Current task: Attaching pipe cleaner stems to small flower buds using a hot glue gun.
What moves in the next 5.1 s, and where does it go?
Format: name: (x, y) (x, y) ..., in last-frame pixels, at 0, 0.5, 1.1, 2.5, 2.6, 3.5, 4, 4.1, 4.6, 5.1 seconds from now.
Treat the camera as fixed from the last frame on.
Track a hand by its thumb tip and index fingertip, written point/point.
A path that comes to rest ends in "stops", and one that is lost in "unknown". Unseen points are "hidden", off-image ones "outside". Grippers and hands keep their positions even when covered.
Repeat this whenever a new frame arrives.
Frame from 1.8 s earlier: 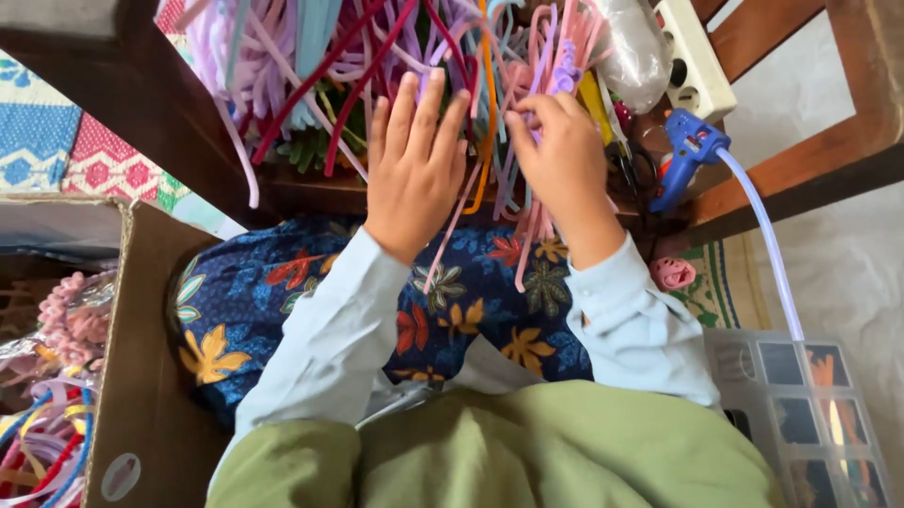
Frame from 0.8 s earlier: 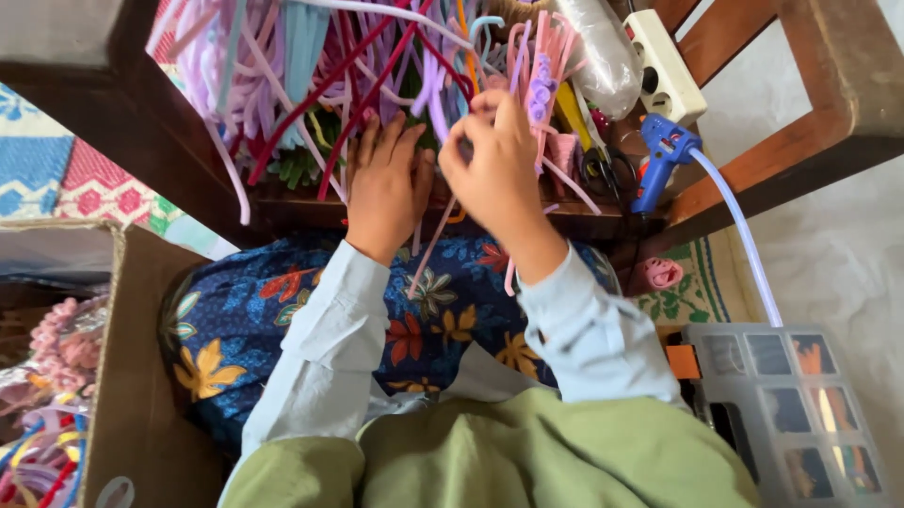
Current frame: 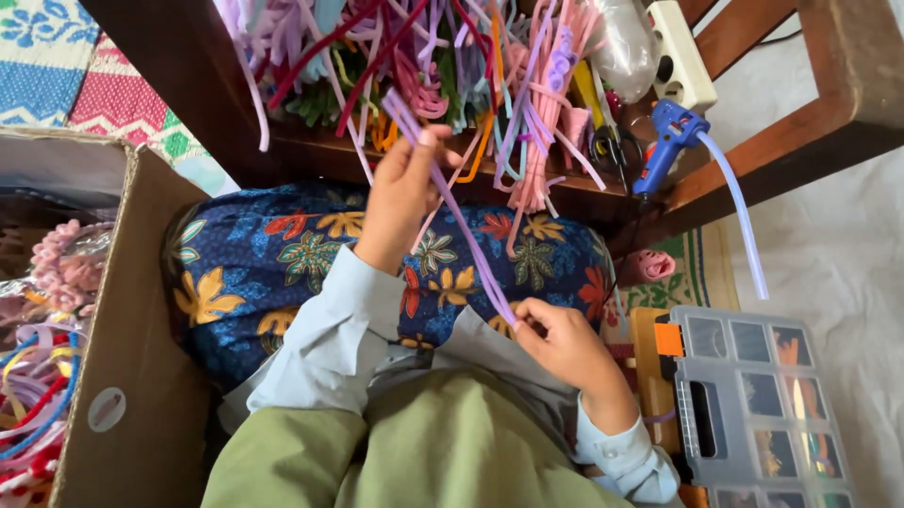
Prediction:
bunch of long purple pipe cleaners: (452, 206) (500, 255) (438, 208) (478, 220) (478, 219) (506, 259) (508, 299) (509, 305) (519, 253) (710, 48)
left hand: (426, 132)/(447, 126) (487, 199)/(514, 198) (382, 147)/(414, 141) (346, 173)/(372, 150) (355, 176)/(375, 149) (362, 184)/(399, 172) (423, 216)/(453, 188) (435, 222)/(461, 187) (385, 175)/(408, 169) (379, 174)/(380, 141)
right hand: (513, 328)/(515, 326) (510, 295)/(508, 264) (536, 302)/(524, 304) (641, 273)/(638, 270) (645, 266)/(634, 265) (686, 265)/(661, 267) (621, 273)/(614, 259) (606, 268)/(602, 256) (663, 231)/(656, 228) (761, 70)/(768, 54)

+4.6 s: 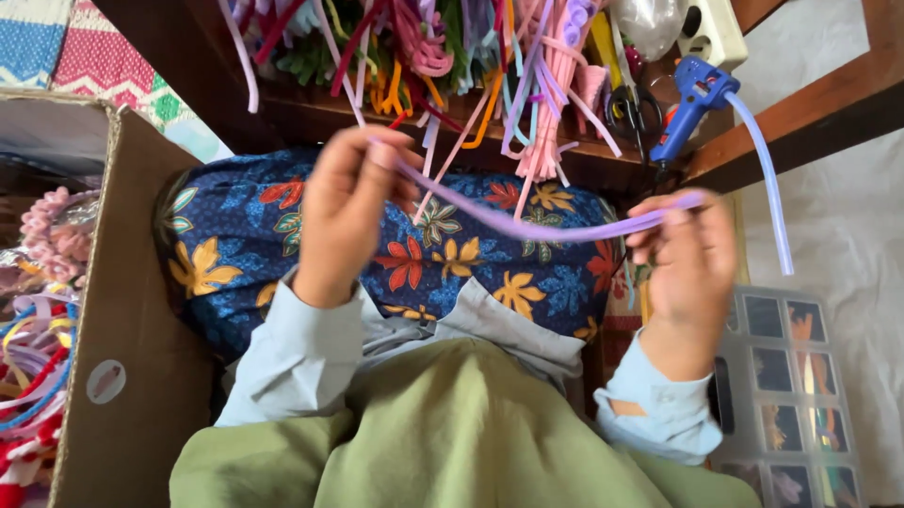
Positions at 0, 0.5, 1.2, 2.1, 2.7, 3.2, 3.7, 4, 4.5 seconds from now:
bunch of long purple pipe cleaners: (525, 230) outside hidden hidden hidden hidden hidden hidden hidden
small purple pipe cleaner bud: hidden hidden hidden (543, 195) (541, 215) (538, 216) (532, 206) (529, 211) (543, 221)
left hand: (380, 144)/(406, 139) (375, 144)/(375, 108) (402, 163)/(411, 141) (504, 181)/(508, 165) (513, 195)/(518, 184) (516, 197)/(515, 182) (515, 191)/(520, 180) (523, 201)/(524, 198) (528, 215)/(535, 205)
right hand: (680, 205)/(673, 202) (809, 20)/outside (582, 44)/(578, 21) (566, 213)/(565, 211) (564, 236)/(562, 236) (550, 242)/(546, 232) (537, 220)/(535, 210) (535, 230)/(529, 216) (552, 233)/(551, 228)

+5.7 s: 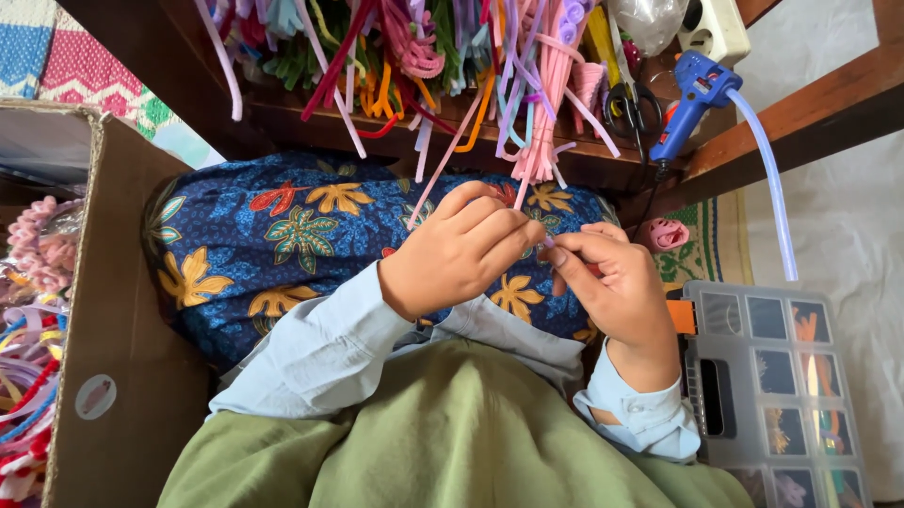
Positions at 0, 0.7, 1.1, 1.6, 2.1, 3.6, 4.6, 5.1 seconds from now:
small purple pipe cleaner bud: (547, 241) (539, 241) (536, 232) (532, 222) (533, 230) (533, 237) stops
left hand: (534, 232)/(542, 221) (537, 230)/(533, 217) (525, 215)/(523, 206) (528, 225)/(531, 225) (522, 230)/(523, 219) (529, 227)/(522, 222) (526, 229)/(521, 220) (528, 237)/(522, 227)
right hand: (552, 252)/(542, 252) (549, 246)/(544, 244) (550, 237)/(544, 234) (534, 233)/(531, 229) (540, 240)/(538, 235) (550, 243)/(541, 240) stops

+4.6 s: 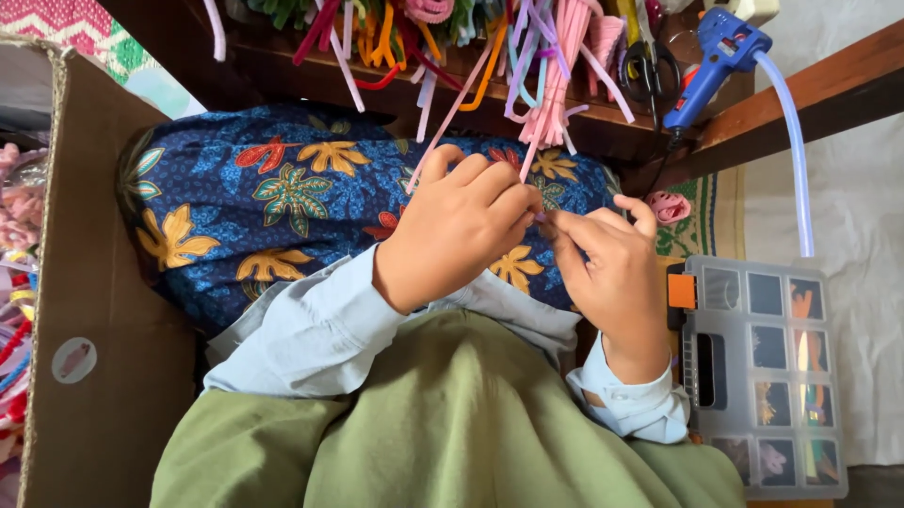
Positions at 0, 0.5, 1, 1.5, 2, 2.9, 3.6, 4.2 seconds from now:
left hand: (536, 204)/(531, 194) (537, 214)/(532, 202) (542, 212)/(549, 206) (538, 214)/(540, 200) (537, 209)/(537, 201) (542, 210)/(543, 198) (542, 217)/(546, 209) (538, 215)/(533, 207)

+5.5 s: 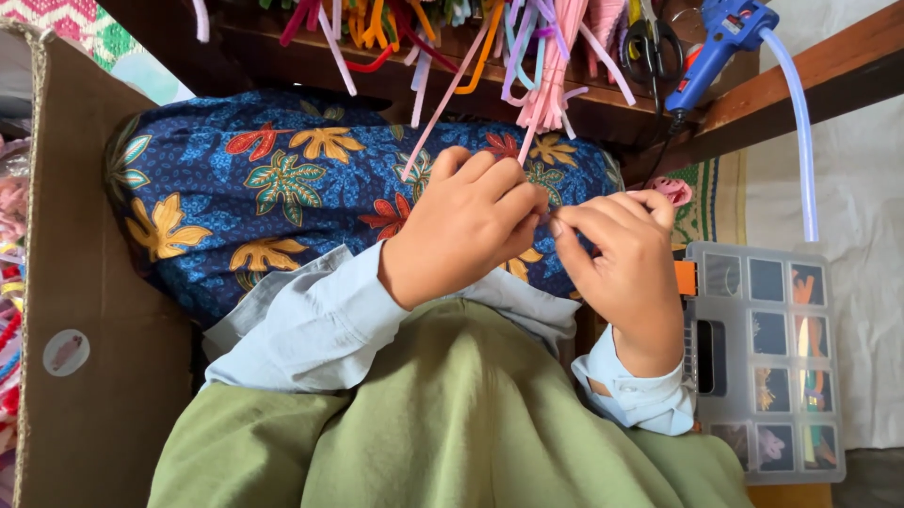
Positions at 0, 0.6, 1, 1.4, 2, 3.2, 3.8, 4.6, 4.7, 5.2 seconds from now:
small purple pipe cleaner bud: (551, 213) (547, 200) (552, 206) (553, 203) (555, 193) (562, 201) (560, 192) (554, 210) (548, 207) (550, 216)
left hand: (542, 209)/(532, 203) (539, 199)/(544, 193) (540, 202)/(549, 186) (542, 204)/(540, 196) (550, 200)/(550, 195) (547, 210)/(537, 209) (549, 198)/(543, 199) (543, 213)/(537, 220) (539, 211)/(536, 217) (543, 215)/(538, 225)
right hand: (556, 217)/(554, 223) (550, 210)/(547, 209) (555, 209)/(560, 213) (566, 201)/(565, 200) (563, 201)/(561, 201) (563, 198)/(565, 199) (570, 190)/(569, 186) (576, 196)/(570, 199) (604, 185)/(593, 193) (559, 212)/(556, 205)

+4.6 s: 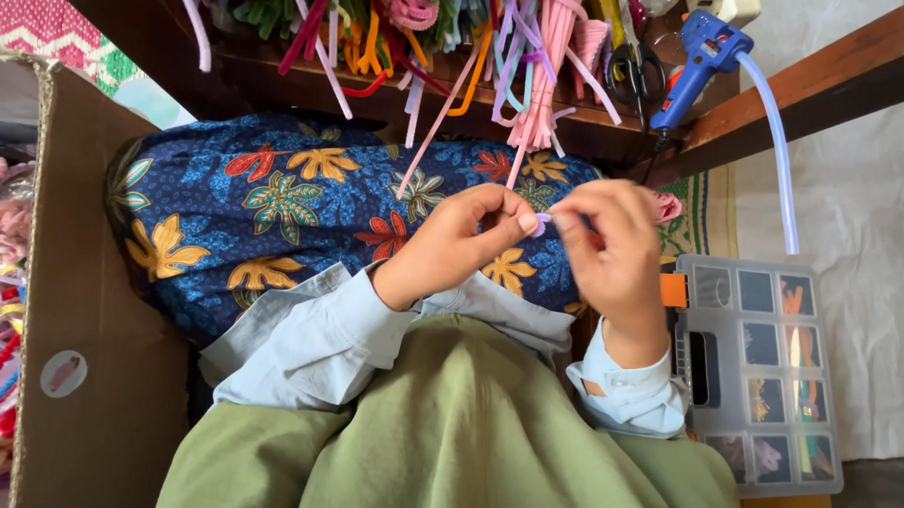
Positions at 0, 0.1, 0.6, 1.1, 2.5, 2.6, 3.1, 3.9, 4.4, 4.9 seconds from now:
blue hot glue gun: (703, 59) (703, 59) (703, 59) (703, 59) (703, 59) (703, 59) (703, 59) (743, 61) (669, 235) (649, 268)
small purple pipe cleaner bud: (541, 222) (536, 219) (537, 228) (540, 230) (542, 213) (545, 215) (543, 216) (514, 203) (517, 189) (530, 207)
left hand: (531, 225)/(526, 231) (527, 223)/(525, 229) (530, 227)/(527, 237) (533, 230)/(532, 237) (531, 214)/(530, 213) (532, 219)/(531, 215) (533, 220)/(531, 216) (503, 211)/(502, 202) (511, 198)/(509, 190) (512, 214)/(518, 205)
right hand: (562, 208)/(556, 211) (588, 197)/(578, 205) (546, 224)/(543, 217) (552, 217)/(549, 218) (545, 222)/(552, 216) (542, 216)/(548, 210) (553, 210)/(555, 215) (707, 94)/(728, 82) (660, 277)/(664, 209) (634, 309)/(624, 256)

